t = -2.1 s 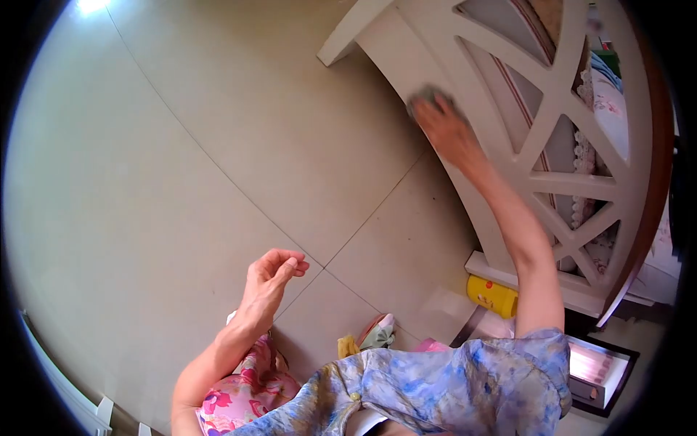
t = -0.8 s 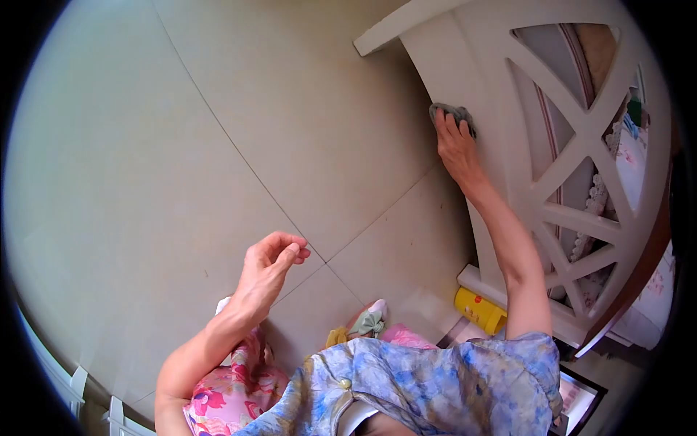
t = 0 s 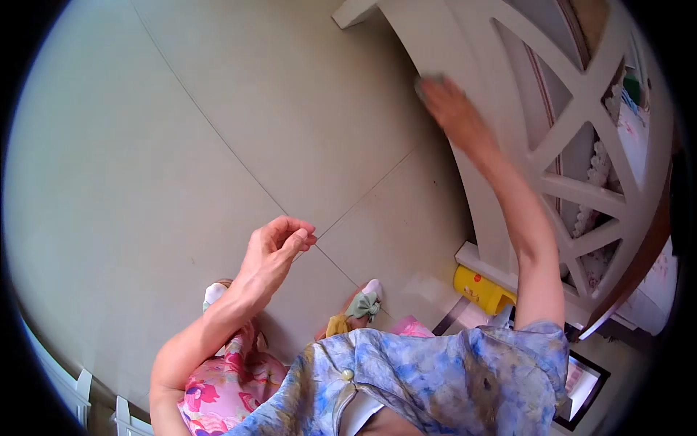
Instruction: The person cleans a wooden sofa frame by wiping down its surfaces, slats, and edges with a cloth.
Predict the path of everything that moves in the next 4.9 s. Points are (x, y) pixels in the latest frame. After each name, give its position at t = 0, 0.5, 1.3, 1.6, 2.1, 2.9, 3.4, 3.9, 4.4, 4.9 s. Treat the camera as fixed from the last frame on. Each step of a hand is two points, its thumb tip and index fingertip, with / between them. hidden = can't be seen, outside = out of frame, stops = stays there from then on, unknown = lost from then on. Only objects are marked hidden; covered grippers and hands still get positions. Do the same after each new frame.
gray-green cleaning cloth: (430, 85) (429, 39) (424, 69) (431, 75) (451, 91) (453, 119) (472, 56) (458, 32) outside (484, 87)
left hand: (308, 229)/(312, 233) (326, 253)/(328, 255) (321, 253)/(324, 254) (317, 251)/(319, 253) (334, 259)/(334, 259) (324, 266)/(327, 264) (326, 254)/(327, 254) (335, 260)/(335, 259) (323, 255)/(324, 254) (330, 257)/(330, 257)
right hand: (440, 110)/(429, 96) (434, 72)/(427, 60) (422, 97)/(419, 79) (428, 102)/(425, 83) (443, 111)/(441, 90) (448, 136)/(447, 120) (466, 73)/(468, 64) (455, 51)/(452, 33) (431, 18)/(430, 7) (480, 116)/(473, 101)

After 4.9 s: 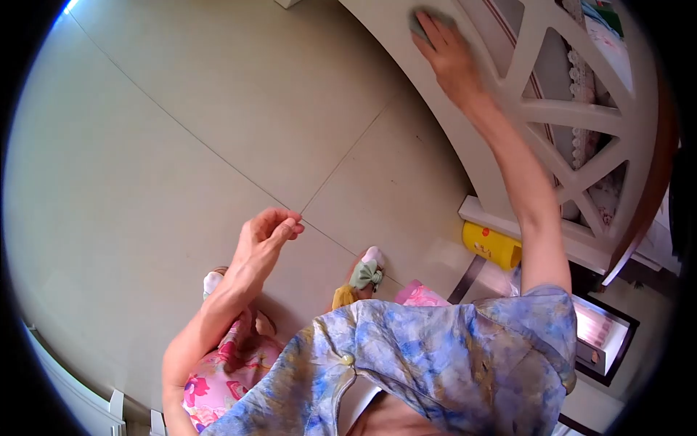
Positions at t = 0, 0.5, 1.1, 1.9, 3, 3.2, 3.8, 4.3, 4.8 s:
gray-green cleaning cloth: (429, 23) (413, 40) (425, 86) (444, 117) (493, 200) (500, 128) (498, 151) (503, 172) (482, 195)
left hand: (296, 219)/(301, 222) (302, 226)/(306, 228) (302, 231)/(306, 233) (303, 234)/(307, 235) (319, 250)/(319, 249) (320, 254)/(317, 252) (321, 251)/(318, 254) (316, 255)/(315, 256) (312, 256)/(310, 257)
right hand: (434, 53)/(422, 39) (418, 65)/(408, 53) (432, 116)/(426, 104) (439, 131)/(436, 119) (489, 214)/(491, 199) (491, 151)/(493, 135) (492, 162)/(494, 152) (500, 182)/(501, 173) (476, 201)/(482, 193)

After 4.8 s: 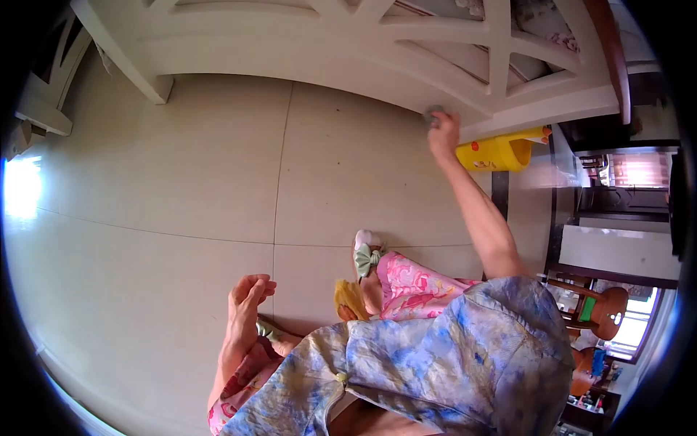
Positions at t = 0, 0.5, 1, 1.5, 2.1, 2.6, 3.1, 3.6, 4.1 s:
gray-green cleaning cloth: (436, 116) (307, 76) (397, 107) (377, 53) (294, 25) (426, 85) (403, 169) (394, 199) (380, 190)
left hand: (263, 280)/(270, 280) (270, 275)/(277, 276) (259, 278)/(268, 278) (252, 279)/(261, 277) (260, 274)/(268, 273) (264, 274)/(271, 275) (274, 251)/(273, 246) (372, 204)/(373, 194) (373, 184)/(375, 173)
right hand: (435, 126)/(435, 114) (332, 68)/(323, 65) (410, 102)/(405, 93) (377, 68)/(370, 55) (293, 46)/(292, 38) (425, 95)/(427, 79) (402, 157)/(399, 159) (406, 160)/(385, 167) (406, 158)/(368, 155)

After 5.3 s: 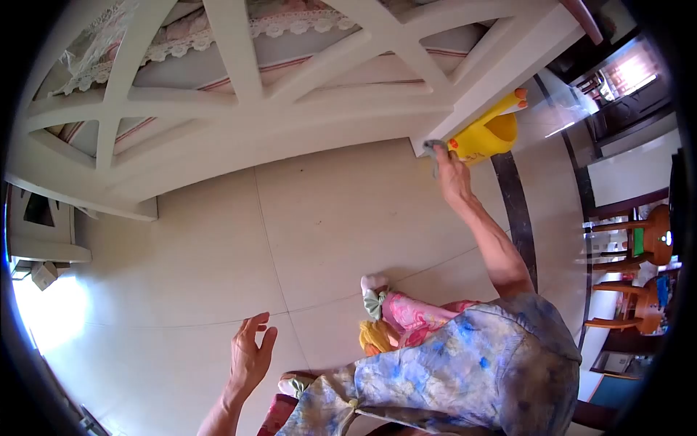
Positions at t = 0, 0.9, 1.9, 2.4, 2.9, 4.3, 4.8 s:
gray-green cleaning cloth: (435, 152) (313, 117) (187, 148) (108, 195) (106, 203) (93, 190) hidden
left hand: (272, 329)/(267, 315) (263, 345)/(265, 337) (238, 356)/(245, 348) (221, 361)/(230, 350) (220, 362)/(227, 354) (235, 368)/(243, 359) (233, 365)/(242, 356)
right hand: (436, 163)/(437, 147) (317, 136)/(314, 130) (202, 158)/(190, 151) (107, 194)/(98, 191) (114, 203)/(107, 204) (95, 202)/(96, 198) unknown

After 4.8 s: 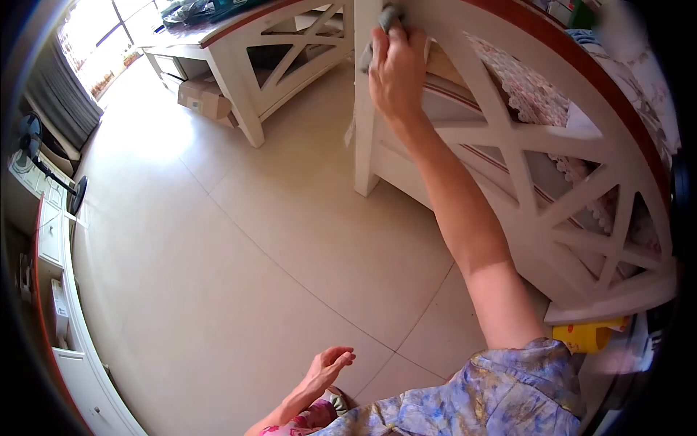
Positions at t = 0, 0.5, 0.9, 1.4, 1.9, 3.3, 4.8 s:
gray-green cleaning cloth: (384, 27) (393, 29) (397, 167) (390, 162) (397, 90) (406, 132) (368, 188)
left hand: (349, 352)/(353, 350) (364, 349)/(366, 346) (356, 346)/(362, 340) (357, 348)/(362, 345) (351, 344)/(356, 341) (360, 343)/(364, 341) (311, 344)/(316, 344)
right hand: (379, 31)/(386, 32) (393, 30)/(406, 41) (402, 161)/(394, 148) (393, 157)/(381, 143) (403, 107)/(400, 92) (411, 149)/(412, 138) (377, 197)/(376, 194)

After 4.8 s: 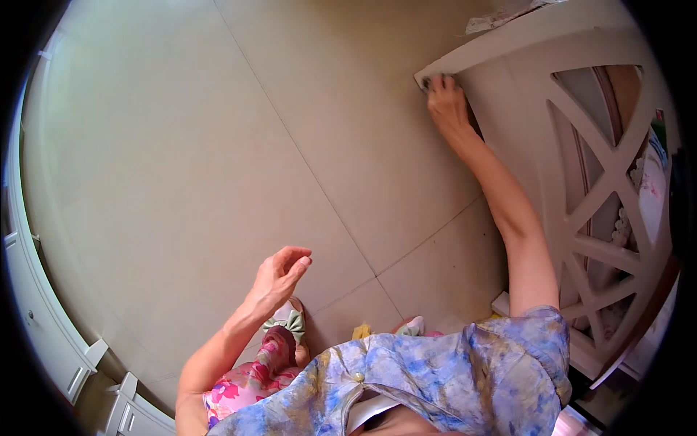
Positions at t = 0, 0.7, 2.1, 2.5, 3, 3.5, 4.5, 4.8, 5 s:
gray-green cleaning cloth: (433, 84) (426, 88) (461, 292) (500, 312) (483, 330) (557, 368) (541, 364) (565, 385) (586, 406)
left hand: (307, 259)/(307, 254) (303, 257)/(303, 253) (443, 313)/(435, 285) (494, 320)/(494, 315) (450, 327)/(445, 317) (462, 331)/(456, 324) unknown
right hand: (438, 99)/(438, 95) (433, 102)/(432, 97) (462, 297)/(461, 278) (516, 304)/(497, 299) (489, 325)/(487, 320) (563, 366)/(561, 372) (554, 359)/(548, 359) (573, 384)/(571, 380) (590, 408)/(589, 406)

